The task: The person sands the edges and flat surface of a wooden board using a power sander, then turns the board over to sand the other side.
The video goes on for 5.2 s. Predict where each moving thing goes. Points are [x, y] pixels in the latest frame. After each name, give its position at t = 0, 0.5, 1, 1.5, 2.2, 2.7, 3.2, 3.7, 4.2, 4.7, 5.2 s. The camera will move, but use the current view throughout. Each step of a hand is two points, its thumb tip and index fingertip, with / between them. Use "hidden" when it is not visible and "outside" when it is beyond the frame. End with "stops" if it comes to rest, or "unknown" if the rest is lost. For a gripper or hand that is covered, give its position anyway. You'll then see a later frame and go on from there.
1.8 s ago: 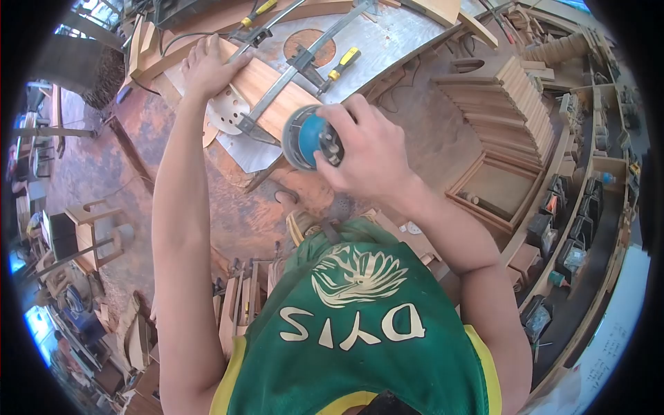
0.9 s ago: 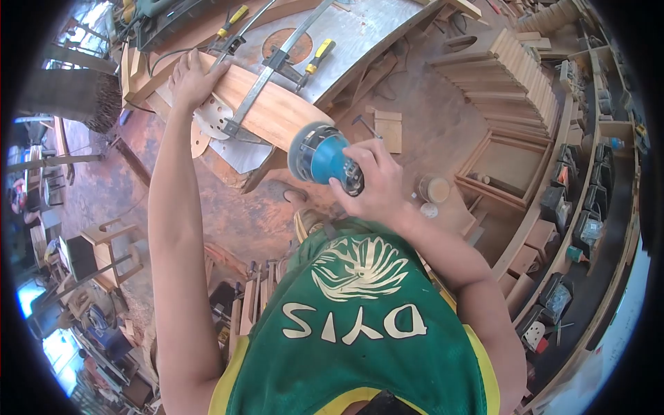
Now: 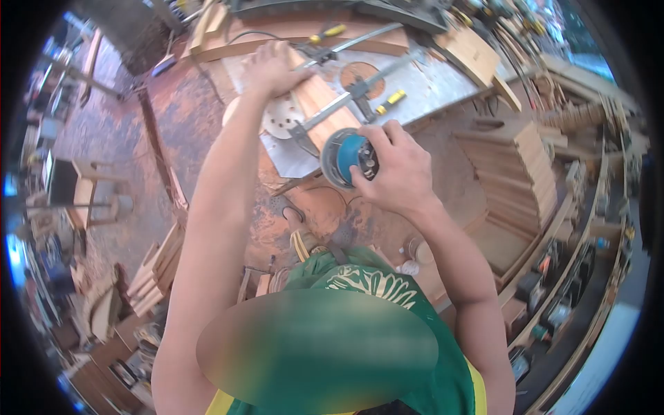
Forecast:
blue orbital power sander: [351, 159] [337, 154] [349, 162] [369, 191] [346, 152] [373, 178] [381, 200] [375, 185] [366, 171] [371, 170] [378, 168]
right hand: [358, 168]/[363, 134] [346, 161]/[348, 122] [359, 171]/[365, 136] [375, 211]/[392, 185] [351, 156]/[354, 121] [373, 195]/[387, 168] [381, 223]/[401, 200] [381, 206]/[387, 176] [375, 191]/[378, 160] [384, 186]/[389, 156] [389, 181]/[392, 152]

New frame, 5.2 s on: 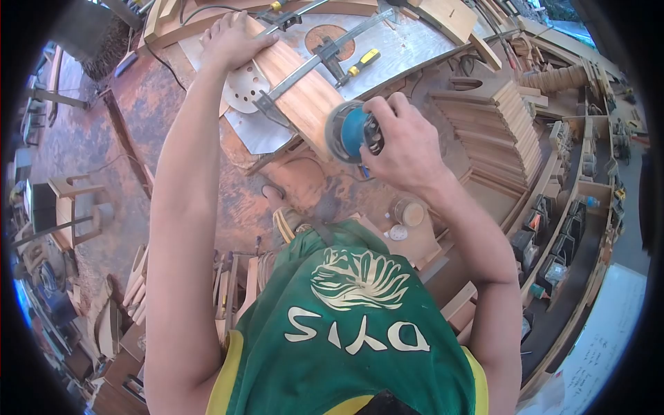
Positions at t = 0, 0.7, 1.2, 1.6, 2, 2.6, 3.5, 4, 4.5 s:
blue orbital power sander: [355, 132] [354, 178] [346, 139] [337, 128] [335, 127] [346, 116] [346, 133] [341, 117] [351, 116]
right hand: [369, 145]/[370, 112] [366, 192]/[362, 164] [364, 156]/[366, 124] [355, 143]/[357, 113] [351, 143]/[352, 114] [357, 133]/[357, 102] [357, 154]/[358, 123] [352, 132]/[351, 102] [361, 125]/[365, 96]

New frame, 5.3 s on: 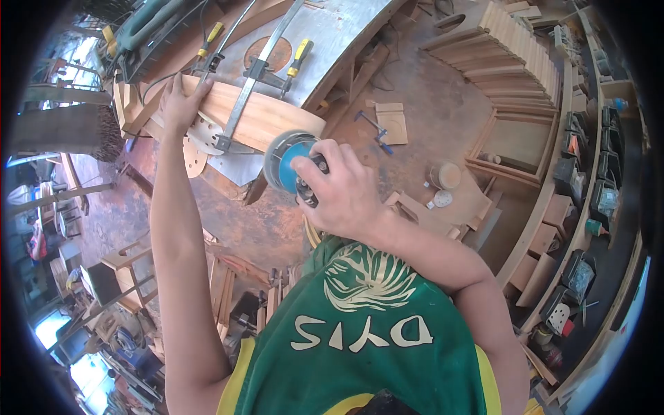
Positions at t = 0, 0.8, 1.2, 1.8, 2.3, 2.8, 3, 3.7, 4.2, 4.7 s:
blue orbital power sander: [295, 166] [296, 159] [313, 155] [317, 165] [326, 179] [332, 186] [331, 188] [329, 184] [328, 181] [327, 177]
left hand: [209, 83]/[176, 74] [210, 85]/[177, 75] [208, 87]/[178, 76] [208, 88]/[191, 70] [207, 87]/[194, 70] [205, 88]/[196, 70] [202, 88]/[192, 72] [194, 92]/[186, 83] [189, 93]/[183, 89] [199, 89]/[190, 79]
right hand: [307, 194]/[300, 166] [313, 199]/[300, 165] [325, 193]/[320, 164] [326, 187]/[327, 169] [334, 200]/[341, 176] [349, 201]/[347, 181] [349, 203]/[348, 181] [350, 196]/[351, 176] [348, 197]/[351, 175] [342, 196]/[349, 168]

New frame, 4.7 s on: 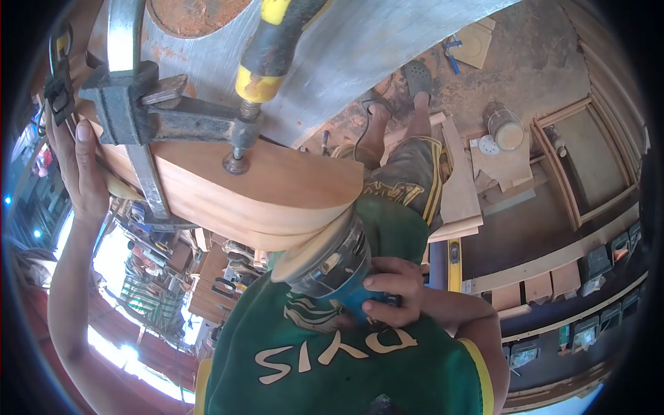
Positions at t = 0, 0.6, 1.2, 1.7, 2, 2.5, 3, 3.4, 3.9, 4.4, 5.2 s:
blue orbital power sander: [335, 270] [339, 279] [335, 285] [304, 332] [268, 345] [239, 346] [279, 348] [341, 312] [322, 316] [311, 324] [337, 299]
left hand: [80, 126]/[69, 86] [82, 131]/[57, 90] [85, 121]/[58, 83] [84, 114]/[55, 83] [89, 98]/[59, 74] [66, 186]/[29, 143] [306, 286]/[275, 285] [104, 153]/[47, 113] [99, 140]/[56, 118] [95, 139]/[55, 114] [100, 134]/[56, 111]
right hand: [344, 313]/[363, 306] [350, 315]/[356, 317] [331, 330]/[350, 324] [312, 343]/[331, 360] [279, 360]/[317, 382] [210, 375]/[252, 402] [246, 360]/[285, 386] [353, 324]/[403, 327] [333, 322]/[362, 327] [326, 330]/[349, 339] [346, 304]/[382, 303]

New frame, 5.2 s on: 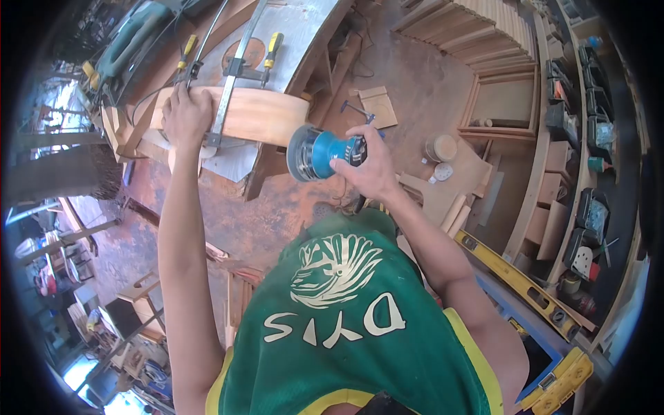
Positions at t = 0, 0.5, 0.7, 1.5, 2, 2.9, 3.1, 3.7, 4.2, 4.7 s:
blue orbital power sander: [324, 154] [326, 170] [301, 184] [334, 125] [339, 122] [328, 111] [316, 128] [308, 136] [285, 143] [253, 137]
left hand: [204, 92]/[181, 82] [205, 94]/[183, 84] [204, 94]/[182, 84] [191, 91]/[183, 82] stops
right hand: [335, 164]/[349, 137] [337, 177]/[347, 149] [315, 193]/[318, 165] [341, 140]/[359, 116] [345, 130]/[366, 110] [339, 115]/[351, 90] [331, 133]/[338, 104] [322, 141]/[316, 113] [301, 143]/[283, 120] [274, 139]/[254, 120]

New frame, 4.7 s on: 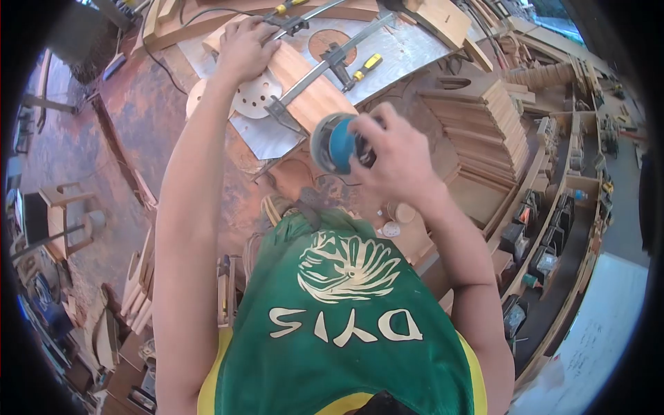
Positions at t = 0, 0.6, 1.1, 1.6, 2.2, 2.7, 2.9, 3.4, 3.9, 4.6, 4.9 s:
blue orbital power sander: [342, 143] [361, 117] [373, 136] [370, 176] [367, 151] [367, 155] [362, 140] [365, 157] [366, 175] [368, 166] [363, 149]
right hand: [360, 159]/[356, 131] [371, 129]/[372, 99] [384, 148]/[394, 125] [376, 195]/[391, 176] [374, 169]/[382, 146] [378, 173]/[378, 146] [370, 161]/[372, 136] [369, 181]/[383, 157] [367, 203]/[388, 178] [368, 192]/[387, 170] [363, 172]/[375, 140]

